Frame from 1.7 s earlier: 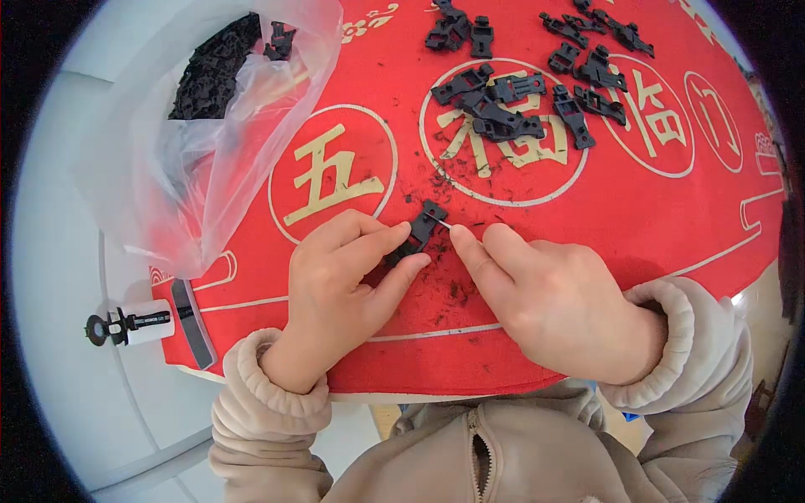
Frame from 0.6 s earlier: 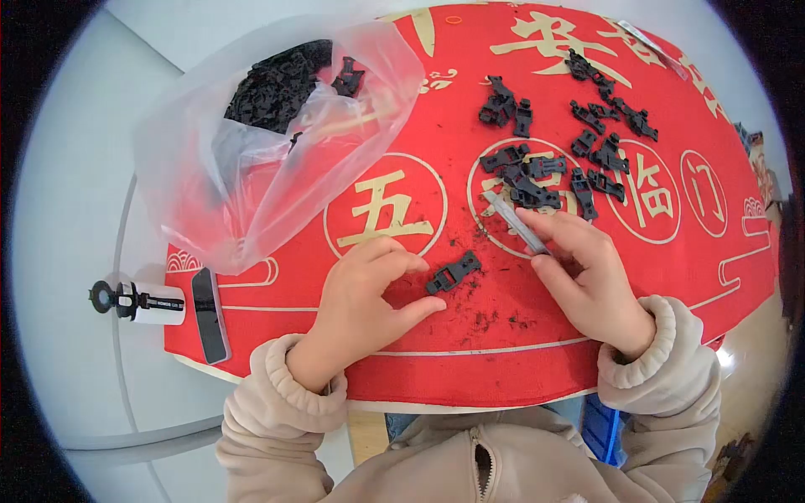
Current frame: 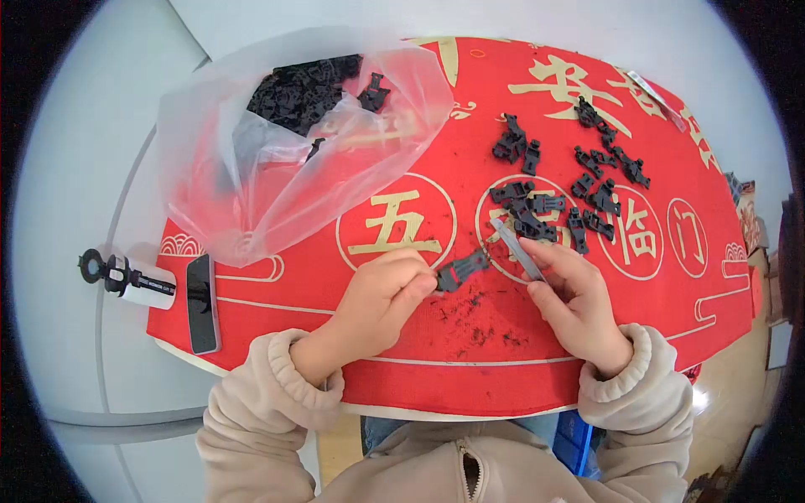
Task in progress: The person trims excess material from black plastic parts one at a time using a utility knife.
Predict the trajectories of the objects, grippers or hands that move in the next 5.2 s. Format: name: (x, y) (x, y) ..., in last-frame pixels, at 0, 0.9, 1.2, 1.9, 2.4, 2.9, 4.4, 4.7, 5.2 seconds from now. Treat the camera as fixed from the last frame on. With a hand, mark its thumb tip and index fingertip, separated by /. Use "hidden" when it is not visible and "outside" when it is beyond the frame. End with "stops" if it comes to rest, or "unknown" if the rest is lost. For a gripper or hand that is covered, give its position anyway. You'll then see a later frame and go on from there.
black plastic part: (462, 270) (468, 291) (471, 291) (488, 311) (484, 314) (458, 324) stops
silver utility knife: (527, 263) (528, 269) (527, 268) (536, 279) (529, 279) (529, 295) (511, 332) stops
left hand: (433, 286)/(427, 291) (433, 296)/(434, 292) (434, 297)/(435, 297) (451, 316)/(447, 319) (464, 342)/(471, 292) (438, 333)/(455, 306) stops
right hand: (534, 286)/(524, 241) (532, 290)/(522, 245) (532, 290)/(523, 245) (518, 305)/(510, 296) (504, 312)/(502, 311) (530, 313)/(517, 282) (517, 354)/(491, 319) stops

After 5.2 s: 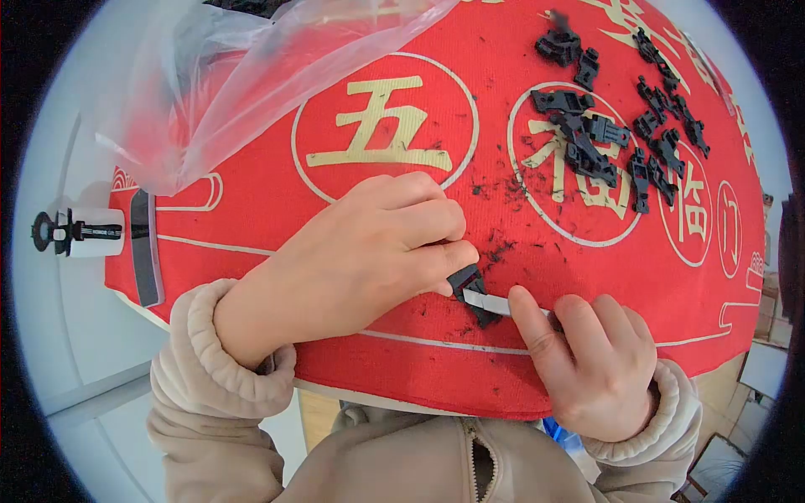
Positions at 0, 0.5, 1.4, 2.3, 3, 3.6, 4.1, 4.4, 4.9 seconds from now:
black plastic part: (473, 289) (473, 289) (472, 290) (478, 296) (477, 297) (483, 289) (482, 270) stops
silver utility knife: (548, 316) (549, 314) (555, 316) (551, 318) (564, 313) (554, 300) (568, 291) (563, 297) (561, 294)
left hand: (435, 298)/(460, 260) (434, 298)/(460, 260) (432, 301)/(459, 261) (430, 308)/(462, 269) (435, 310)/(465, 267) (441, 307)/(468, 261) (448, 301)/(478, 253) stops
right hand: (545, 342)/(523, 291) (546, 342)/(524, 291) (552, 339)/(530, 288) (559, 344)/(527, 293) (559, 340)/(538, 284) (570, 326)/(546, 270) (566, 323)/(538, 265) (559, 333)/(536, 270) (557, 333)/(532, 266)

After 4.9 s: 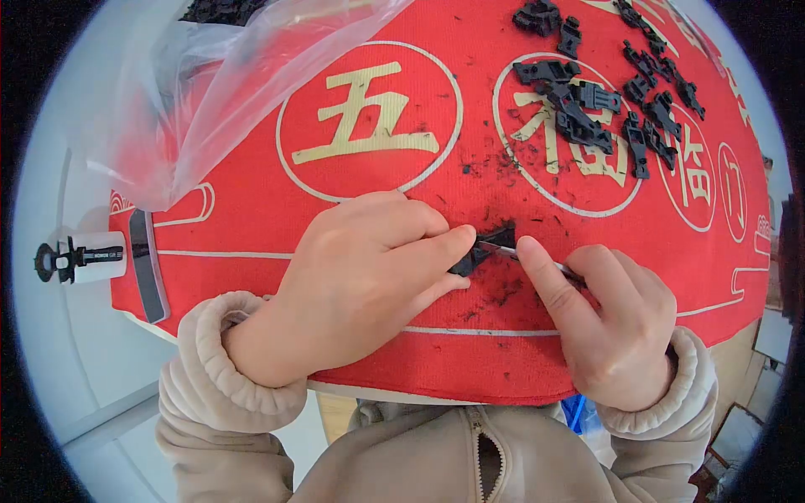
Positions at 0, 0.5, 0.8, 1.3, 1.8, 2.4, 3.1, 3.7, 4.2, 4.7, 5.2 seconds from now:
black plastic part: (482, 248) (483, 250) (483, 250) (483, 249) (482, 249) (476, 244) (473, 240) (479, 267) stops
silver utility knife: (565, 269) (565, 275) (563, 276) (562, 278) (562, 281) (559, 255) (594, 201) (566, 261) stops
left hand: (446, 289)/(470, 235) (447, 288)/(471, 238) (447, 288)/(471, 238) (447, 287)/(470, 237) (446, 288)/(469, 238) (439, 281)/(461, 226) (429, 263)/(462, 211) (436, 276)/(477, 234) (435, 276)/(476, 233) (442, 275)/(467, 235) unknown
right hand: (565, 310)/(531, 241) (566, 315)/(534, 245) (568, 316)/(534, 246) (567, 317)/(533, 248) (567, 322)/(532, 254) (592, 290)/(555, 232) (631, 251)/(607, 182) (578, 306)/(547, 250) (568, 309)/(534, 256) (570, 304)/(536, 255) (570, 303)/(539, 251)

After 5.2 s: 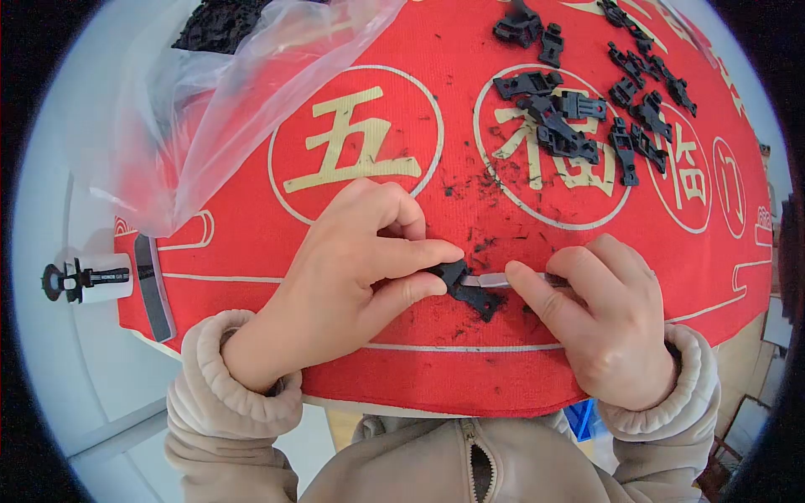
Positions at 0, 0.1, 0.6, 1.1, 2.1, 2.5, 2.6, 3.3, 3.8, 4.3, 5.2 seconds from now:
silver utility knife: (545, 278) (545, 276) (559, 279) (556, 279) (549, 282) (553, 282) (553, 283) (542, 285) (547, 288) (543, 284) (562, 294)
right hand: (556, 317)/(523, 268) (556, 317)/(523, 266) (565, 313)/(536, 262) (560, 316)/(530, 262) (559, 320)/(533, 265) (554, 313)/(530, 266) (555, 314)/(530, 267) (558, 314)/(532, 264) (558, 293)/(531, 267) (562, 302)/(529, 266) (562, 326)/(528, 280)

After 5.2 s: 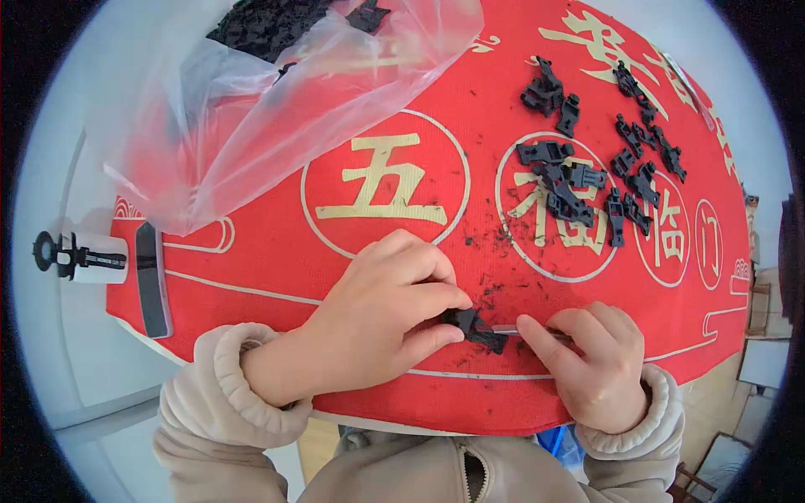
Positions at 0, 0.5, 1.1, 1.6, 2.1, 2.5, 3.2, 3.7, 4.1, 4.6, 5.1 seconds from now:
black plastic part: (474, 328) (470, 328) (475, 329) (475, 329) (475, 330) (479, 339) (540, 272) (533, 270) (545, 301) (538, 320) (547, 294)
silver utility knife: (553, 333) (539, 313) (544, 310) (544, 299) (568, 287) (593, 244) (632, 204) (627, 274) (588, 279) (581, 290) (630, 250)
left hand: (446, 341)/(461, 306) (449, 342)/(460, 310) (448, 344)/(464, 313) (448, 343)/(464, 312) (447, 342)/(464, 311) (455, 351)/(463, 318) (488, 282)/(521, 255) (503, 290)/(516, 258) (521, 320)/(539, 290) (527, 347)/(547, 304) (518, 317)/(539, 268)
right hand: (551, 359)/(528, 321) (548, 337)/(516, 311) (546, 336)/(517, 311) (537, 324)/(516, 303) (576, 307)/(556, 284) (604, 265)/(595, 234) (631, 234)/(619, 187) (602, 296)/(615, 252) (563, 311)/(571, 279) (563, 314)/(558, 297) (596, 263)/(594, 247)

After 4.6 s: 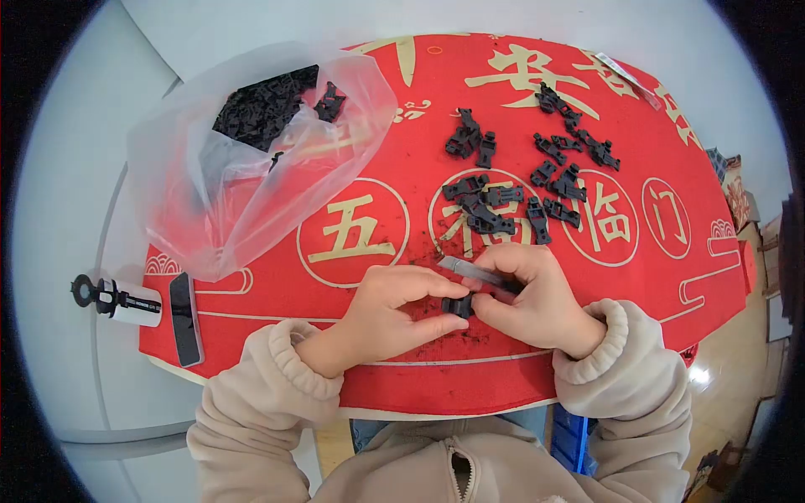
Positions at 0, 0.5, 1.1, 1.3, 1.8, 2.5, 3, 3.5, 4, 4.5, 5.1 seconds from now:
black plastic part: (459, 306) (460, 285) (429, 245) (436, 260) (430, 266) (422, 277) (420, 278) (419, 277) (420, 279) (422, 278) (431, 279)
silver utility knife: (491, 278) (526, 239) (495, 245) (500, 252) (504, 254) (485, 270) (474, 271) (473, 273) (480, 276) (484, 267) (487, 261)
left hand: (458, 329)/(463, 292) (442, 305)/(449, 267) (421, 263)/(419, 235) (428, 273)/(430, 246) (433, 282)/(439, 255) (414, 261)/(415, 254) (416, 266)/(417, 259) (415, 271)/(418, 261) (413, 279)/(419, 261) (409, 279)/(415, 259) (407, 276)/(417, 261)
right hand: (480, 299)/(472, 286) (500, 256)/(493, 245) (511, 259)/(481, 227) (506, 267)/(477, 237) (503, 270)/(478, 243) (498, 278)/(475, 256) (490, 281)/(465, 257) (484, 283)/(462, 262) (484, 282)/(468, 264) (492, 272)/(476, 254) (495, 266)/(479, 249)

